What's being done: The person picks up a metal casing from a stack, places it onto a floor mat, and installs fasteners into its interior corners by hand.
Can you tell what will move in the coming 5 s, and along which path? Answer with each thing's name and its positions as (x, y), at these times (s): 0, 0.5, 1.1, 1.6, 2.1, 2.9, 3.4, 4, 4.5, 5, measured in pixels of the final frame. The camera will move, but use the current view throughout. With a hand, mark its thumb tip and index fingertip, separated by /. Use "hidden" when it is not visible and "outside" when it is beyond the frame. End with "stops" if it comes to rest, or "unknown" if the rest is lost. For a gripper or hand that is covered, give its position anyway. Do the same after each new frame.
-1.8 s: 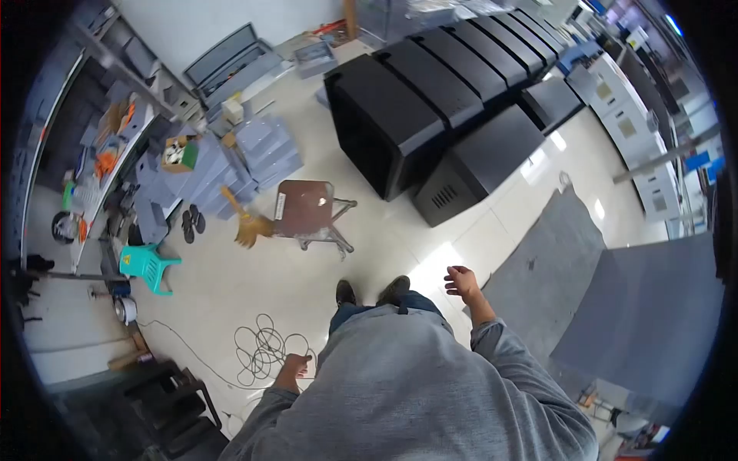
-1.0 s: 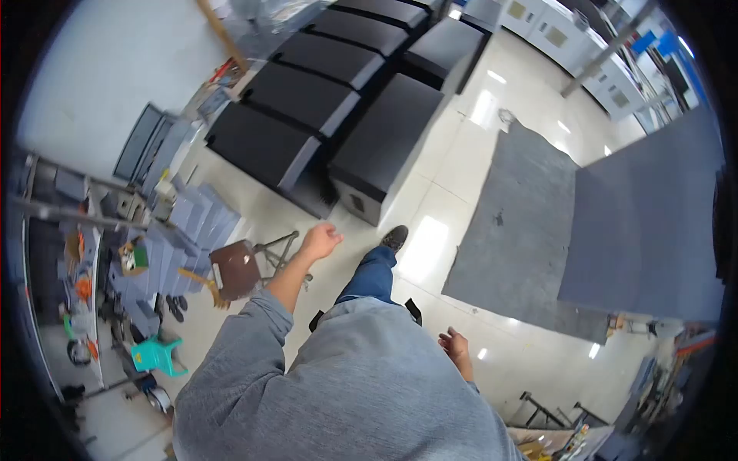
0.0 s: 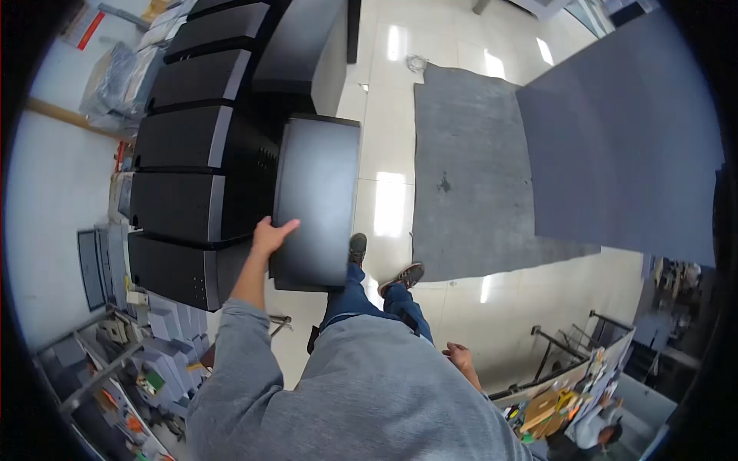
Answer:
black metal casing with vent slots: (316, 203) (352, 206) (395, 208) (474, 234) (518, 249) (525, 216) (515, 174) (509, 169) (485, 155) (496, 182)
left hand: (297, 223)/(266, 218) (367, 232)/(360, 225) (393, 218)/(375, 216) (478, 226)/(451, 231) (521, 231)/(500, 243) (542, 176)/(540, 183) (528, 135)/(530, 145) (484, 124)/(465, 119) (427, 150)/(425, 145) (458, 148)/(456, 143)
right hand: (449, 343)/(447, 345) (472, 320)/(470, 320) (454, 349)/(449, 350) (460, 348)/(457, 347) (504, 315)/(526, 308) (533, 258)/(540, 265) (523, 225)/(537, 228) (514, 194)/(532, 192) (520, 163)/(524, 160) (532, 212)/(535, 212)

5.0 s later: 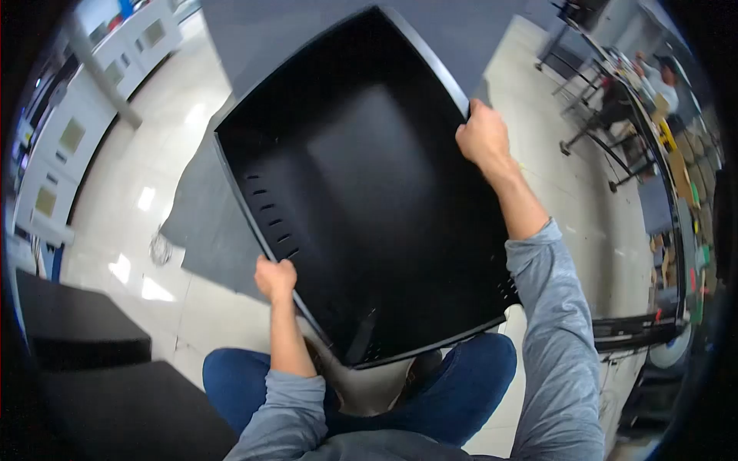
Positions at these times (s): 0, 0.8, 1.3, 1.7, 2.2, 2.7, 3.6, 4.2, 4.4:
black metal casing with vent slots: (371, 190) (419, 237) (411, 236) stops
left hand: (279, 264)/(269, 260) (332, 205)/(324, 197) (337, 204)/(325, 200) (346, 203)/(324, 201) (336, 210)/(330, 202) (345, 209)/(330, 200) (443, 457)/(500, 432) (368, 432)/(402, 412) (344, 410)/(368, 391)
right hand: (471, 124)/(471, 115) (499, 223)/(501, 223) (490, 218)/(491, 220) (485, 220)/(494, 221) (499, 236)/(505, 234) (507, 256)/(511, 257) (630, 436)/(660, 394) (517, 371)/(493, 357) (512, 359)/(485, 342)

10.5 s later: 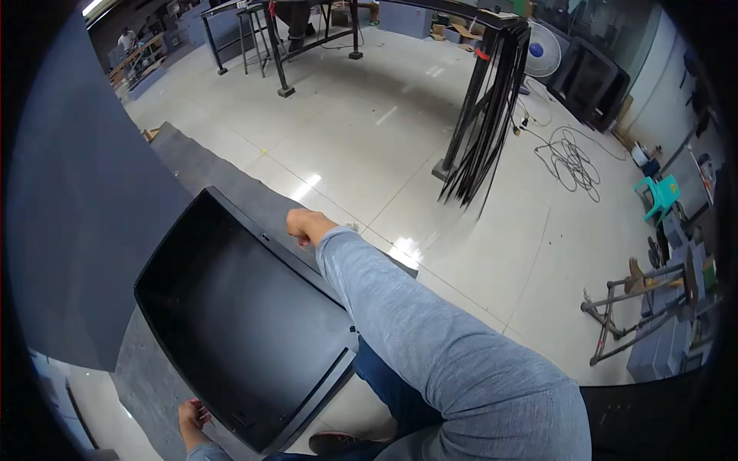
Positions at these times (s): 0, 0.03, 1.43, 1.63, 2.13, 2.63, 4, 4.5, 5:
left hand: (193, 400)/(197, 400) (193, 400)/(197, 400) (192, 401)/(197, 401) (193, 400)/(198, 400) (192, 400)/(197, 400) (190, 401)/(196, 400) (68, 389)/(51, 349) unknown

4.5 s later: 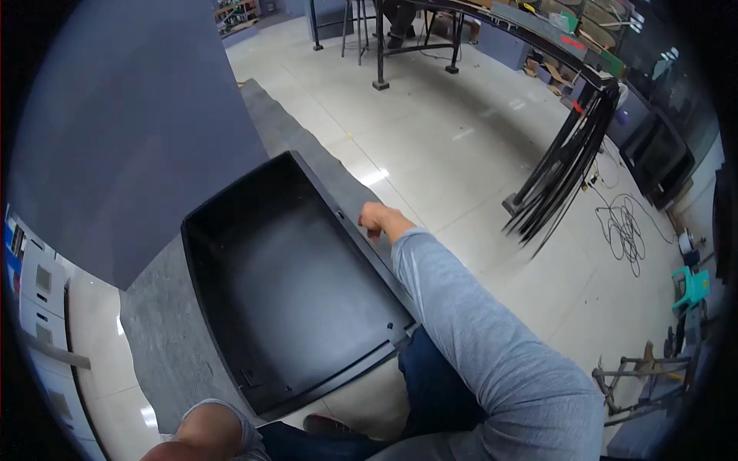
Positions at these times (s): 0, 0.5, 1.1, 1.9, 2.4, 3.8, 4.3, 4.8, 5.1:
right hand: (368, 224)/(368, 232) (374, 230)/(367, 222) (333, 231)/(353, 226) (344, 227)/(352, 211) (340, 230)/(350, 212) (340, 382)/(327, 367) (301, 410)/(281, 393) (299, 406)/(293, 390) (301, 317)/(298, 296)

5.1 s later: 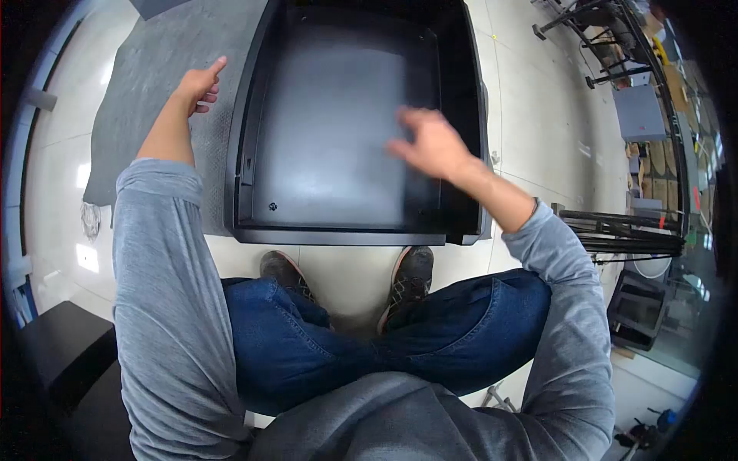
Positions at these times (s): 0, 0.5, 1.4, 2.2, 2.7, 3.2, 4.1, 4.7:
black metal casing with vent slots: (353, 115) (357, 115) (394, 142) (411, 134) (411, 143) (410, 150) (405, 155) (403, 157)
left hand: (228, 59)/(218, 81) (252, 82)/(243, 77) (503, 17)/outside (600, 70)/(572, 20) (604, 75)/(574, 19) (612, 79)/(577, 21) (614, 81)/(581, 27) (614, 80)/(583, 31)
right hand: (399, 147)/(409, 123) (471, 147)/(478, 152) (499, 160)/(494, 156) (510, 140)/(506, 144) (512, 135)/(510, 143) (516, 133)/(511, 141) stops

